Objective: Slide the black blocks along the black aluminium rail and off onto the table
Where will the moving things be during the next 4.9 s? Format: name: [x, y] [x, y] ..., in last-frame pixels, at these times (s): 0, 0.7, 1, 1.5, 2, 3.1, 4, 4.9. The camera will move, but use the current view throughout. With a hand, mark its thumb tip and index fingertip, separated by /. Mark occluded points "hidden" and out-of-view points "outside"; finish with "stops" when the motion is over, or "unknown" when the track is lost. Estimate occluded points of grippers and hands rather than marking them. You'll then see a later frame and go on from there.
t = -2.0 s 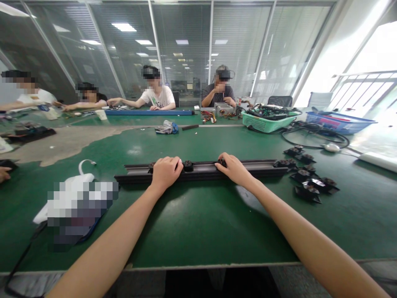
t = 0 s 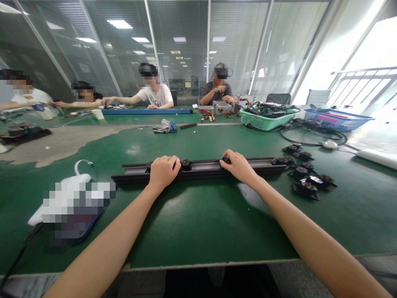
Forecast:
black plastic block: [227, 160] [229, 160] [230, 159] [231, 159] [233, 159] [235, 159] [237, 158] [240, 158]
right hand: [222, 161]/[223, 160] [224, 161]/[226, 159] [225, 161]/[227, 159] [226, 161]/[228, 159] [228, 161]/[230, 159] [229, 161]/[231, 159] [232, 160]/[234, 158] [234, 160]/[237, 158]

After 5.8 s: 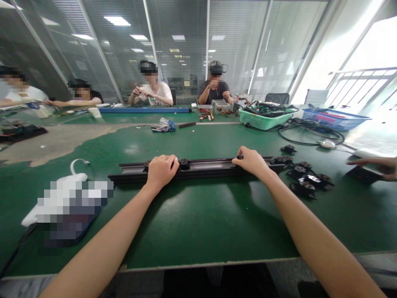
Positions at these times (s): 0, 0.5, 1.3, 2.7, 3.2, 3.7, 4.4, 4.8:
black plastic block: [241, 157] [242, 157] [245, 157] [248, 157] [248, 157] [250, 156] [252, 156] [255, 156]
right hand: [235, 159]/[238, 158] [236, 160]/[240, 158] [238, 159]/[243, 158] [240, 159]/[245, 157] [241, 159]/[245, 158] [242, 159]/[246, 157] [244, 159]/[249, 158] [247, 160]/[254, 157]

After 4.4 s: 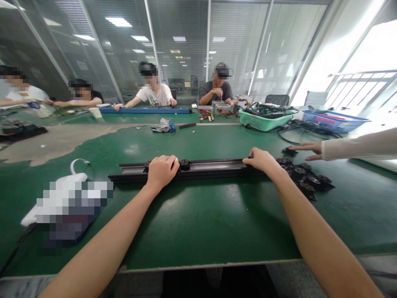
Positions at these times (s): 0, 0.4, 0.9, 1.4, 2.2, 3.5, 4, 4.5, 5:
black plastic block: [252, 157] [255, 157] [258, 157] [261, 157] [268, 158] hidden [290, 161] [292, 162] [294, 162]
right hand: [245, 160]/[250, 158] [247, 161]/[254, 158] [248, 160]/[256, 157] [251, 160]/[259, 158] [257, 159]/[267, 156] unknown

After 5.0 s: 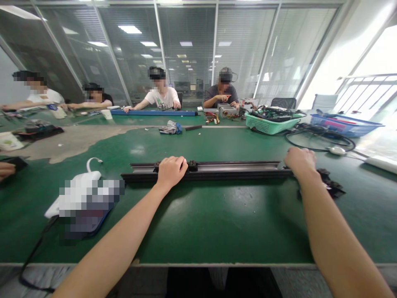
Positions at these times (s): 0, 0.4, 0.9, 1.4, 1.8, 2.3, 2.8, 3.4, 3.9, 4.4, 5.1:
black plastic block: [192, 166] [192, 166] [193, 164] [194, 165] [194, 166] [196, 165] [199, 165] [199, 165] [202, 165] [204, 165] [206, 164]
right hand: [289, 154]/[290, 156] [207, 167]/[205, 161] [189, 165]/[190, 163] [190, 166]/[191, 163] [191, 166]/[192, 163] [193, 165]/[194, 163] [196, 165]/[196, 163] [196, 167]/[196, 164] [197, 166]/[198, 163] [200, 165]/[200, 163] [203, 165]/[203, 163]

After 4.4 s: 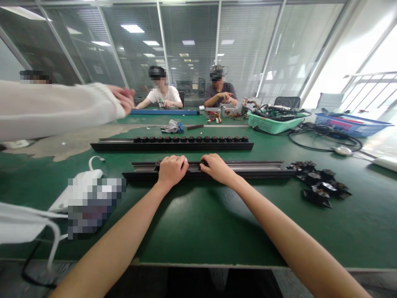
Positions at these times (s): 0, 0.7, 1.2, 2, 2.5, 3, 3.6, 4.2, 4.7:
black plastic block: [205, 164] [207, 164] [210, 163] [211, 165] [211, 165] [209, 165] [209, 164] [211, 164] [214, 164]
right hand: [201, 164]/[201, 162] [204, 164]/[204, 163] [206, 164]/[206, 163] [207, 166]/[207, 163] [208, 165]/[208, 164] [206, 166]/[208, 163] [207, 166]/[207, 162] [208, 165]/[208, 162] [211, 165]/[212, 162]

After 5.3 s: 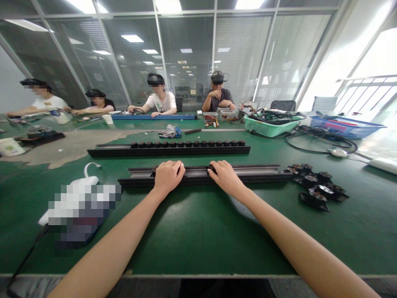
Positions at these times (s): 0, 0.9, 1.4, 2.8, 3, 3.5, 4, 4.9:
black plastic block: [212, 169] [215, 169] [217, 168] [220, 168] [221, 168] [223, 167] [224, 167] [227, 167]
right hand: [209, 170]/[209, 167] [213, 169]/[213, 168] [215, 169]/[215, 168] [217, 168]/[218, 167] [219, 168]/[220, 167] [221, 168]/[222, 168] [221, 167]/[222, 168] [225, 166]/[227, 167]

